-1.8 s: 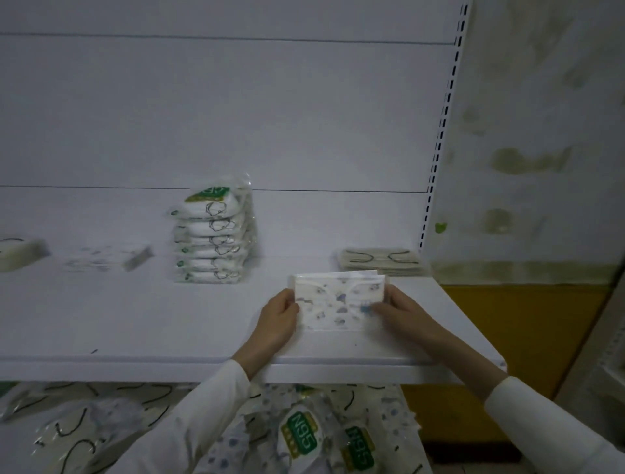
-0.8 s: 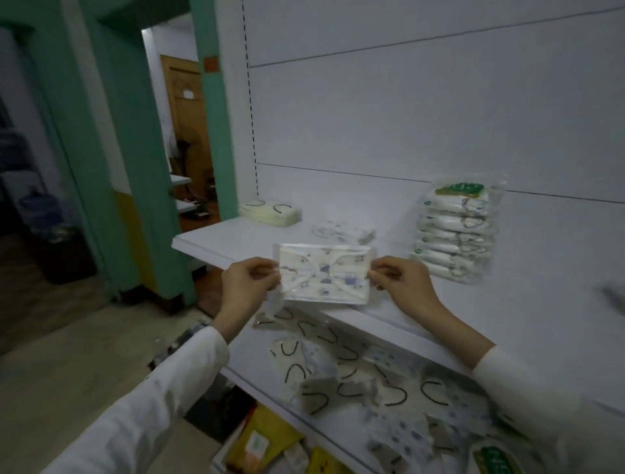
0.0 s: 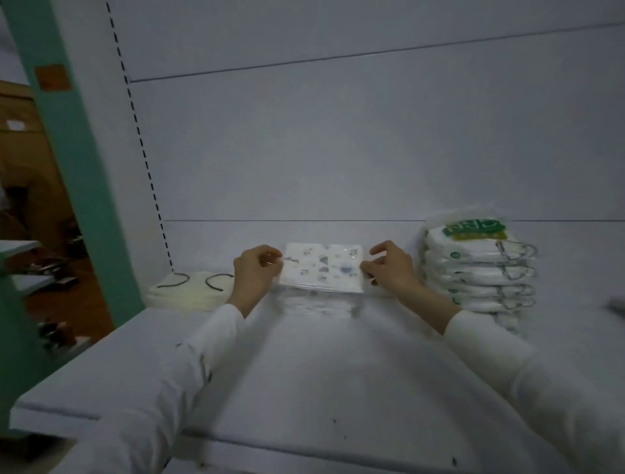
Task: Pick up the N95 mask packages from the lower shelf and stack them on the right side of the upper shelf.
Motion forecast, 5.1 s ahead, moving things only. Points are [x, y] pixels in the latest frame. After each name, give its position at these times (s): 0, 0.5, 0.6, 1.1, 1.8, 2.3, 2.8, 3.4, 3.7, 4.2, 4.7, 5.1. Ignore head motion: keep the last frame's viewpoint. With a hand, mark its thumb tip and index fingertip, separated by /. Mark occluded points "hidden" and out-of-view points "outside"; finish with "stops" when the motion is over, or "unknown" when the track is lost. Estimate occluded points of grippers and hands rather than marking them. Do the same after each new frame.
blue-patterned white mask packets: [322, 268] [318, 287] stops
left hand: [280, 264]/[281, 258] [280, 285]/[283, 287] [279, 283]/[282, 287] [276, 275]/[279, 278] [288, 339]/[292, 336] outside outside outside outside outside outside outside
right hand: [363, 264]/[372, 255] [356, 283]/[359, 277] [357, 283]/[358, 278] [359, 273]/[364, 269] [345, 358]/[349, 336] outside outside outside outside outside outside outside

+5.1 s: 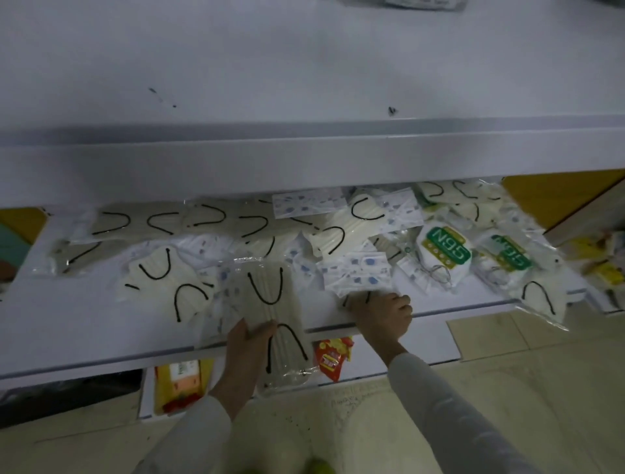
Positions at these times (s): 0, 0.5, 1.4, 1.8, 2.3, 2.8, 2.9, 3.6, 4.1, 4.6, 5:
gray mask packet with black loops: [273, 321] [271, 315] [252, 317] [224, 281] [114, 348] outside outside outside outside outside outside
gray mask packet with black loops: [359, 300] [366, 272] [293, 307] [245, 268] [170, 307] outside outside outside outside outside outside
left hand: [275, 320]/[271, 313] [272, 315]/[271, 308] [243, 281]/[269, 283] [253, 263]/[244, 254] outside/[68, 262] outside outside outside outside outside outside
right hand: [365, 295]/[393, 300] [356, 275]/[365, 281] [306, 360]/[314, 327] [259, 306]/[285, 279] [288, 301]/[279, 257] outside outside outside outside outside outside

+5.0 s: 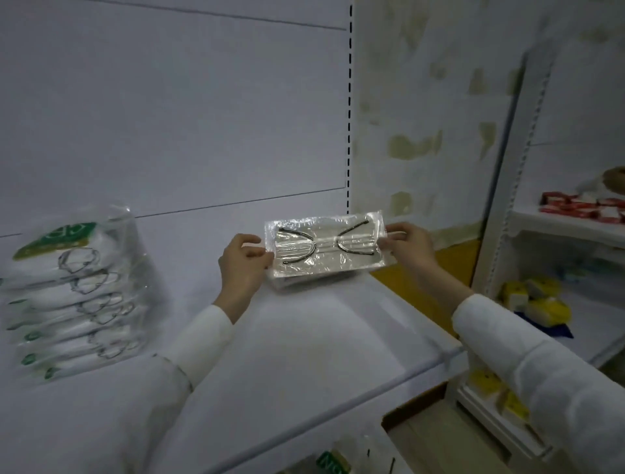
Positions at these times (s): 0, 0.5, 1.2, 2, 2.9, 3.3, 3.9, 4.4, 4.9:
gray mask packet with black loops: [326, 246] [313, 262] stops
gray mask packet with black loops: [326, 244] [312, 258] stops
N95 mask package with green label: outside outside outside outside hidden hidden outside [334, 450] outside
left hand: [271, 256]/[262, 243] [269, 264]/[271, 266] [262, 276]/[263, 272] outside outside outside outside outside outside
right hand: [376, 243]/[382, 231] [351, 246]/[349, 238] [347, 242]/[337, 233] outside [296, 455]/[300, 466] outside outside/[373, 473] [351, 423]/[349, 421] [342, 419]/[338, 425]

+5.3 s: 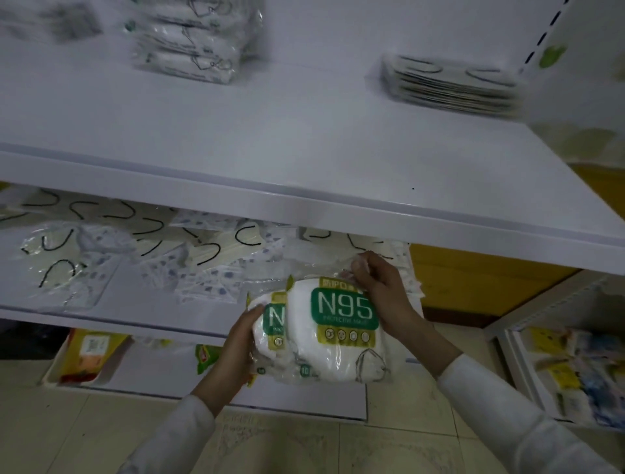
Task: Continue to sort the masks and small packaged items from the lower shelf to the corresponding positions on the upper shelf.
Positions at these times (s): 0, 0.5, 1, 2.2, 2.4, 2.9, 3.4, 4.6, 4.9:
N95 mask package with green label: [275, 325] [243, 318] outside [141, 114] [118, 111] stops
N95 mask package with green label: [337, 321] [248, 315] outside [131, 50] [129, 62] stops
blue-patterned white mask packets: [308, 290] [308, 290] [308, 290] [308, 290] [308, 290] [308, 290] [308, 290] [291, 315] [233, 317]
left hand: [271, 303]/[283, 301] [240, 330]/[230, 295] unknown
right hand: [352, 262]/[352, 272] [278, 265]/[312, 227] outside [162, 17]/[214, 33] [176, 8]/[219, 5] [226, 305]/[216, 301] [330, 320]/[329, 327] [280, 310]/[282, 294] [221, 302]/[230, 292]

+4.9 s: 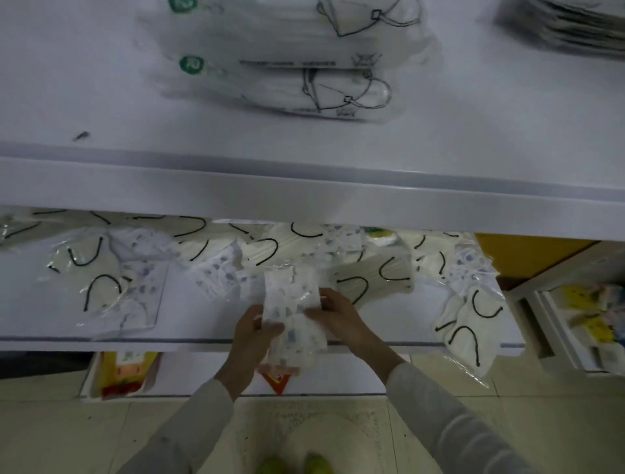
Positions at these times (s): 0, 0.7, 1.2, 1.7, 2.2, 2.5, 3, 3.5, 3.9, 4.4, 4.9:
blue-patterned white mask packets: [292, 315] [206, 323] [288, 337] [325, 323] outside outside outside hidden hidden outside outside
blue-patterned white mask packets: [250, 284] [297, 283] [301, 294] [351, 288] hidden outside outside hidden hidden outside outside
left hand: [283, 325]/[279, 313] [194, 341]/[191, 318] [257, 311]/[270, 299] [319, 325]/[318, 275] outside outside [517, 64]/[534, 63] unknown
right hand: [305, 308]/[308, 295] [329, 284]/[324, 277] [332, 294]/[329, 282] [375, 287]/[385, 215] outside outside outside unknown

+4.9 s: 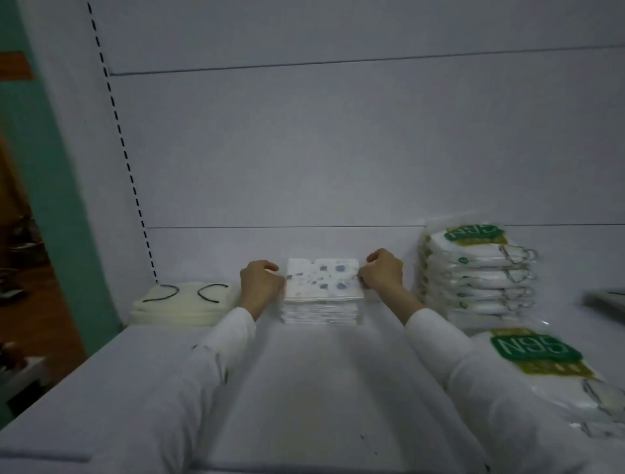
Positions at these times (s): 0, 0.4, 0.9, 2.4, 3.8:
blue-patterned white mask packets: [323, 281] [315, 289] [318, 293] hidden hidden
left hand: [281, 281]/[280, 272] [277, 284]/[279, 285] [269, 283]/[270, 281] outside outside
right hand: [363, 271]/[365, 261] [353, 282]/[354, 285] [353, 273]/[357, 265] outside outside

